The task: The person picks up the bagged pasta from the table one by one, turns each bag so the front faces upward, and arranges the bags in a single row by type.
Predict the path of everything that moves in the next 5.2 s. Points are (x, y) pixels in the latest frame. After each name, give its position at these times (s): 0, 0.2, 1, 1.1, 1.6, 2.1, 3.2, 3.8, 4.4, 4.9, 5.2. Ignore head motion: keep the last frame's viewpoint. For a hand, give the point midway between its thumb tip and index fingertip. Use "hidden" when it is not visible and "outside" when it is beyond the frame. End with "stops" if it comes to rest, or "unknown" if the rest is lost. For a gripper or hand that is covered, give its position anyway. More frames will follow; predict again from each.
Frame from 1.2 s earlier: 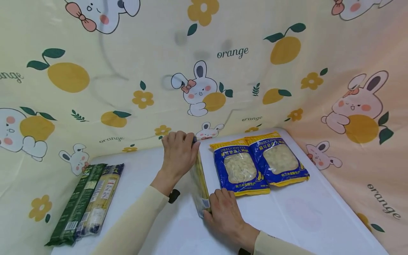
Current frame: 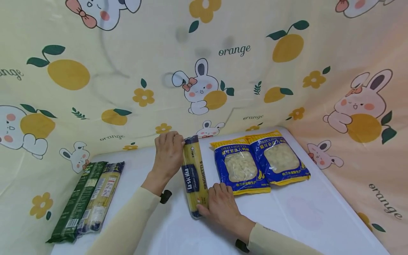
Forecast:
La Sicilia spaghetti bag with navy label: (195, 177) (195, 178) (199, 182) (199, 182) (200, 187) (200, 186) (203, 174) stops
clear spaghetti bag with dark blue ends: (103, 196) (103, 196) (103, 196) (103, 196) (103, 196) (103, 196) (103, 196) (103, 196) (103, 196) (105, 195) (112, 195)
left hand: (186, 142) (185, 143) (188, 147) (189, 147) (196, 161) (200, 191) (204, 179) (173, 178) (111, 186) (113, 184) (122, 183)
right hand: (209, 202) (209, 204) (210, 205) (211, 205) (210, 202) (202, 201) (208, 186) stops

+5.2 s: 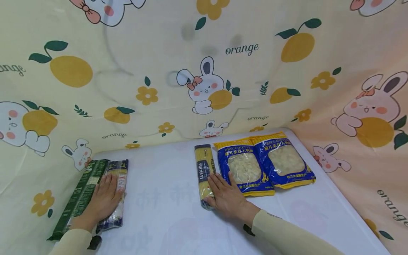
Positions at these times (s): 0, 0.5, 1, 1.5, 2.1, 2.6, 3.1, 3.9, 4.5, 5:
clear spaghetti bag with dark blue ends: (113, 194) (150, 190) (179, 197) (179, 200) (180, 200) (180, 200) (180, 200) (180, 189) (182, 181) (182, 182)
left hand: (124, 182) (158, 179) (186, 185) (185, 191) (186, 191) (183, 167) (186, 163) (181, 148) stops
right hand: (210, 187) (210, 187) (210, 187) (211, 187) (211, 189) (197, 222) (194, 226) (199, 218) (198, 207) (197, 206)

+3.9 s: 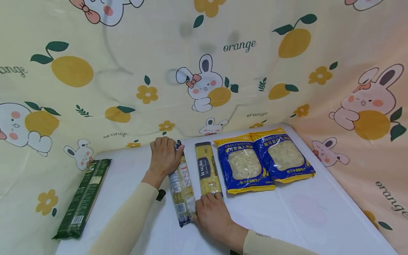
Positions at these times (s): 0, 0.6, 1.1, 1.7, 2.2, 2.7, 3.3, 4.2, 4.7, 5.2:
clear spaghetti bag with dark blue ends: (182, 186) (184, 177) (183, 177) (186, 174) (183, 175) (181, 177) (180, 178) (181, 181) stops
right hand: (201, 214) (200, 203) (198, 202) (198, 201) (190, 205) (197, 199) (190, 199) (194, 201) stops

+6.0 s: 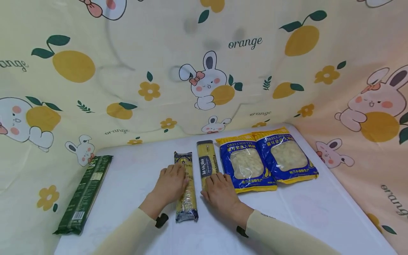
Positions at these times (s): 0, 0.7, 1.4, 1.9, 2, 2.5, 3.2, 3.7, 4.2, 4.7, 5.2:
clear spaghetti bag with dark blue ends: (186, 186) (186, 181) (188, 172) stops
green Olivoila spaghetti bag: (85, 194) (85, 194) (85, 194) (85, 194) (85, 194) (85, 194) (85, 193) (88, 193) (104, 191) (146, 190) (153, 191)
left hand: (189, 174) (195, 187) (197, 177) (194, 175) (188, 174) (131, 174) (101, 187) (107, 187) (124, 186) (165, 184) (163, 191)

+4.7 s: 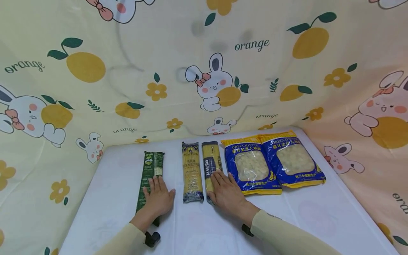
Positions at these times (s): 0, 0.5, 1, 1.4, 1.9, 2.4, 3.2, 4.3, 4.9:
green Olivoila spaghetti bag: (150, 188) (157, 189) (165, 188) (168, 191) (167, 192) (166, 194) (167, 193) (169, 181) (173, 178)
left hand: (169, 183) (167, 190) (173, 188) (178, 190) (172, 172) (173, 157) (169, 153) (169, 142) (173, 138)

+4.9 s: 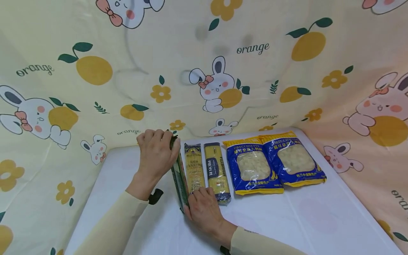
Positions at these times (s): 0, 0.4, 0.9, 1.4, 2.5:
green Olivoila spaghetti bag: (179, 176) (180, 176) (171, 181) (170, 181) (169, 184)
left hand: (178, 138) (179, 140) (165, 144) (163, 147) (160, 147)
right hand: (192, 204) (188, 207) (187, 201) (185, 198) (182, 199)

